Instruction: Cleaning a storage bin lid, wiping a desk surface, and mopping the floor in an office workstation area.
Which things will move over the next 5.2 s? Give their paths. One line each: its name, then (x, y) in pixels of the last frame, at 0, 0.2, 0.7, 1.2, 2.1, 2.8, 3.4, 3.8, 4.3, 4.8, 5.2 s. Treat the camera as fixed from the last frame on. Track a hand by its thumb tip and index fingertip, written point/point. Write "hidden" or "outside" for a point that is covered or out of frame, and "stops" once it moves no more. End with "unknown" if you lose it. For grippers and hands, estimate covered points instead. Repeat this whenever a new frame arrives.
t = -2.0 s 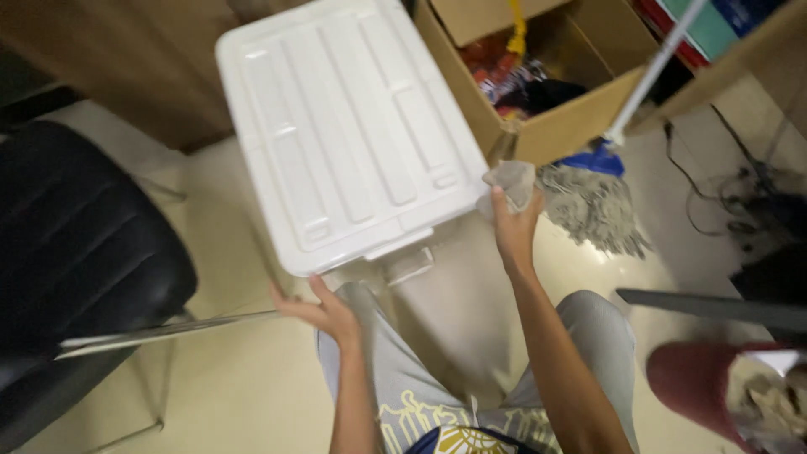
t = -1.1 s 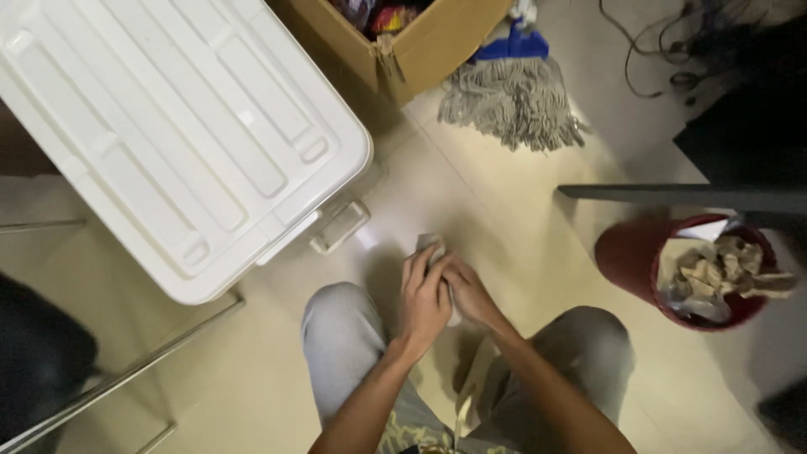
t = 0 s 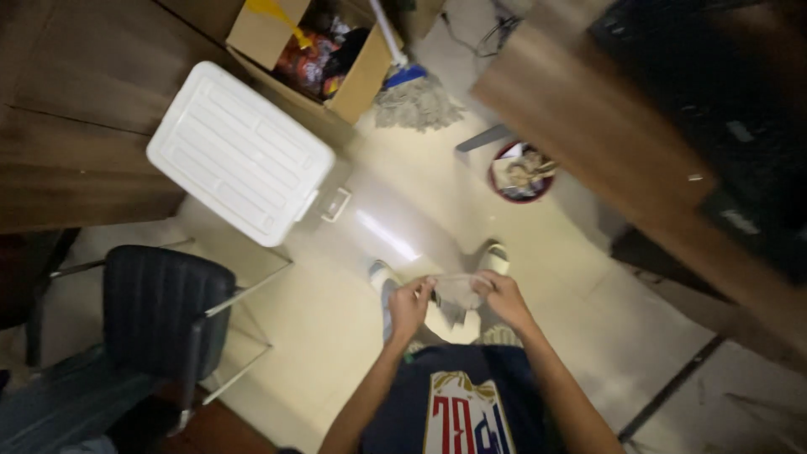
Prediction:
beige cleaning cloth: (455, 295) (502, 272) (534, 246) (599, 153) (477, 37) (511, 81) (480, 130) (685, 176) (713, 207) (692, 197) (690, 190)
black keyboard: (687, 101) (687, 101) (687, 101) (687, 101) (687, 101) (687, 101) (687, 101) (687, 101) (673, 100) (647, 102) (633, 105)
left hand: (431, 283)/(428, 280) (474, 271)/(463, 268) (535, 227)/(530, 229) (505, 133)/(489, 93) (421, 78)/(419, 67) (415, 80)/(423, 79) (467, 86)/(460, 75) (614, 152)/(612, 122) (619, 69)/(591, 22) (584, 77)/(559, 27) (570, 87)/(546, 43)
right hand: (474, 285)/(474, 278) (525, 265)/(521, 256) (551, 230)/(564, 211) (558, 167)/(608, 147) (475, 63)/(484, 31) (503, 118)/(495, 92) (490, 150)/(492, 123) (687, 188)/(700, 175) (730, 201)/(738, 201) (708, 190)/(722, 191) (709, 182)/(721, 183)

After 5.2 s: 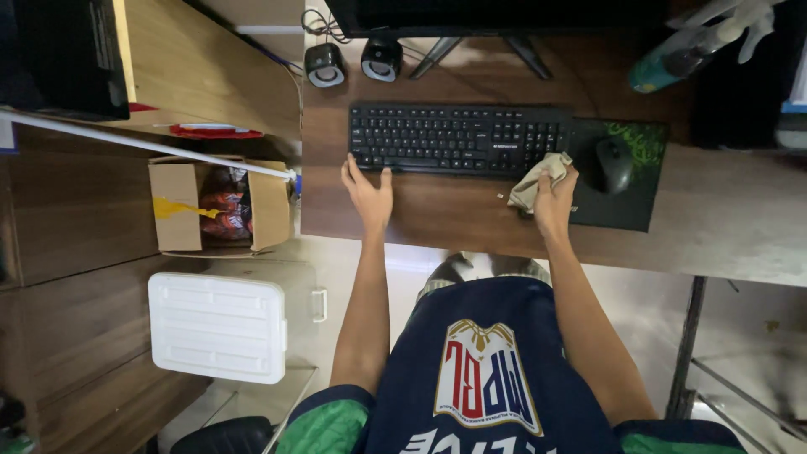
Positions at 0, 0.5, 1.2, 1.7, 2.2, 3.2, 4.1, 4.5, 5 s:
beige cleaning cloth: (540, 182) (721, 79) outside (741, 18) (631, 31) (537, 133) (540, 119) (526, 123) (521, 97)
black keyboard: (459, 140) (441, 98) stops
clear spray bottle with teal label: (683, 53) (683, 53) outside (670, 41) (639, 110) (479, 136) (467, 152) (462, 146) (502, 122)
left hand: (389, 171)/(351, 154) (585, 123)/(575, 82) (693, 11)/outside (693, 30)/outside (637, 71)/(643, 25) (457, 123)/(447, 94) (421, 157)/(403, 150) (464, 124)/(468, 124) (522, 117)/(511, 107)
right hand: (546, 171)/(561, 162) (719, 89)/(751, 73) outside (749, 0)/outside (659, 45)/(641, 26) (532, 178)/(540, 125) (548, 136)/(524, 142) (527, 160)/(526, 129) (544, 125)/(523, 104)

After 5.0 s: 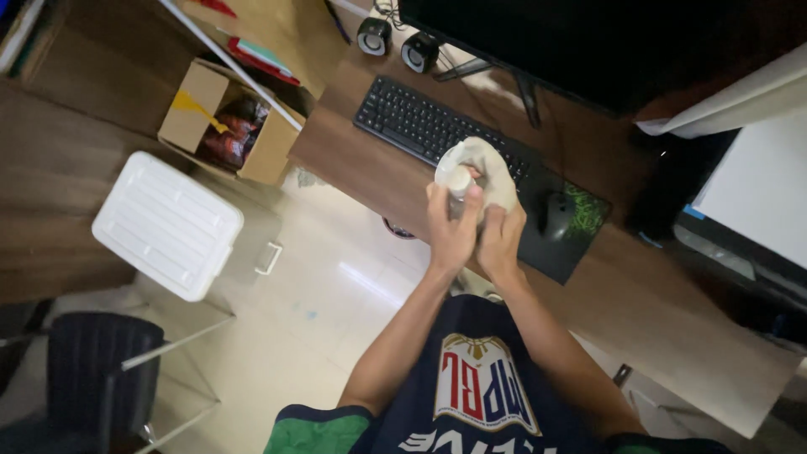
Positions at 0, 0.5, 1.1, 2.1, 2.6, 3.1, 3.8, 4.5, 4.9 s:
beige cleaning cloth: (485, 170) (530, 207) (664, 189) (655, 227) (698, 253) (629, 241) (634, 289) (602, 282) (550, 274)
clear spray bottle with teal label: (462, 184) (491, 193) (603, 181) (629, 135) stops
left hand: (476, 187)/(473, 175) (518, 189)/(499, 166) (669, 173)/(656, 145) (647, 207)/(640, 185) (647, 275)/(630, 249) (610, 271)/(591, 253) (592, 285)/(577, 263) (570, 265)/(549, 241) (530, 268)/(515, 249)
right hand: (495, 202)/(487, 177) (541, 206)/(524, 199) (645, 202)/(652, 187) (648, 237)/(670, 216) (670, 271)/(692, 246) (627, 263)/(623, 245) (623, 315)/(640, 293) (602, 311)/(608, 281) (555, 304)/(548, 281)

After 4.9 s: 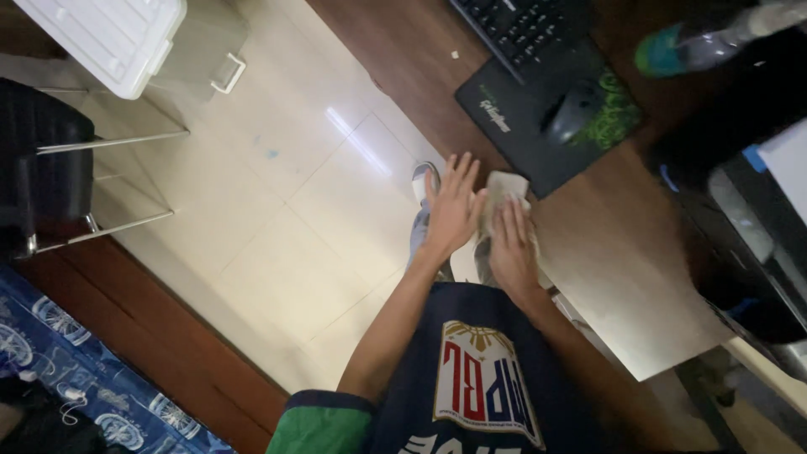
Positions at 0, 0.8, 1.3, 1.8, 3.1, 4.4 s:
beige cleaning cloth: (506, 202) (410, 67) (380, 12) outside outside outside
left hand: (482, 190)/(473, 160) (326, 63)/(318, 41) (271, 2)/outside outside outside outside
right hand: (498, 237)/(500, 209) (372, 84)/(369, 44) (334, 10)/outside outside outside outside

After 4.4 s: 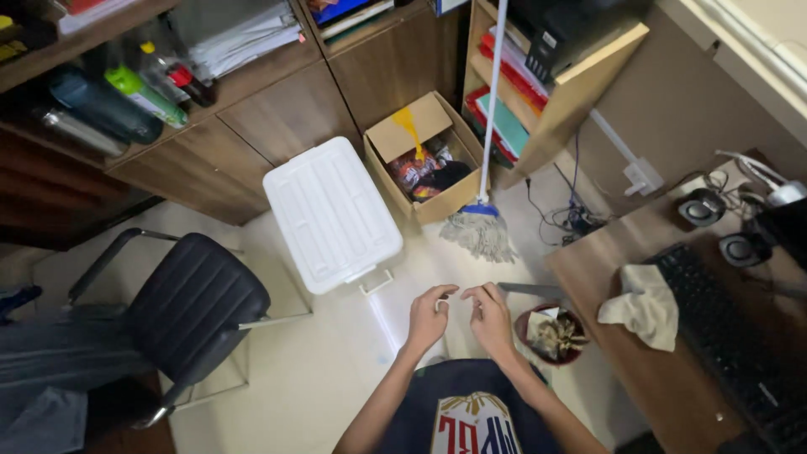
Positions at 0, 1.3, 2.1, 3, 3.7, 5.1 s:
string mop with blue and white handle: (478, 213) (456, 124) (445, 120) (428, 137) (368, 168) (424, 321)
left hand: (443, 304)/(455, 287) (441, 80)/(424, 46) (460, 57)/(459, 54) (485, 173)/(470, 178) (414, 241)/(408, 245) outside/(448, 449)
right hand: (479, 309)/(467, 293) (453, 38)/(459, 20) outside (475, 124)/(472, 156) (379, 261)/(388, 282) outside

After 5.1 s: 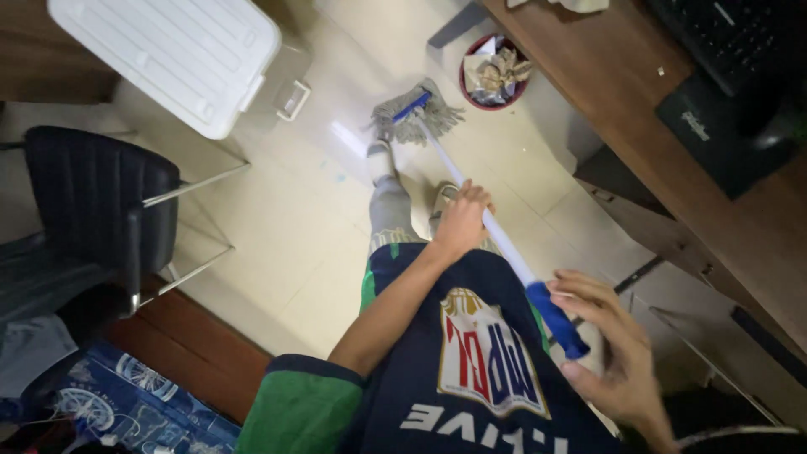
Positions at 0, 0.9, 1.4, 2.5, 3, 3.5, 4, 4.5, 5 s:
string mop with blue and white handle: (412, 106) outside (369, 36) (395, 49) outside outside outside outside outside
left hand: (491, 211)/(487, 206) (425, 131)/(415, 121) (466, 153)/(450, 144) (488, 192)/(480, 185) (435, 146)/(430, 142) (425, 131)/(429, 112) (441, 115)/(447, 102) (413, 65)/(410, 53) (457, 139)/(454, 127)
right hand: (556, 349)/(556, 304) (438, 186)/(444, 156) (502, 226)/(503, 197) (516, 276)/(519, 247) (450, 214)/(455, 183) (449, 204)/(455, 173) (459, 196)/(466, 168) (408, 117)/(414, 92) (475, 218)/(478, 188)

